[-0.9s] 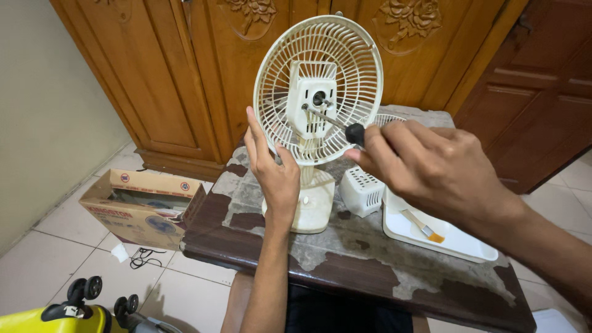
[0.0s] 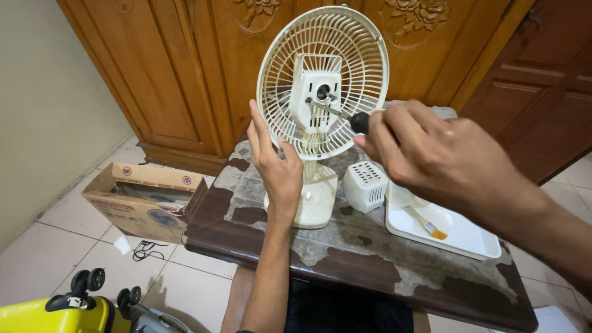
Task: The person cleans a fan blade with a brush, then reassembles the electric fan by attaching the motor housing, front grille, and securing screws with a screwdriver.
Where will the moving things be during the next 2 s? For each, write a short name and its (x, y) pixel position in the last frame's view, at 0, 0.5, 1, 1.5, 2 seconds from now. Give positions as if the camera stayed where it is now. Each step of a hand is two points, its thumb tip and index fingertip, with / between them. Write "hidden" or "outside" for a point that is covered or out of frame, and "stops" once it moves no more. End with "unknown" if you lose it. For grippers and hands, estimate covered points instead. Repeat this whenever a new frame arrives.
right hand: (381, 146)/(386, 114) (392, 139)/(401, 112) (403, 128)/(380, 106) (406, 120)/(385, 104) (377, 125)/(390, 111)

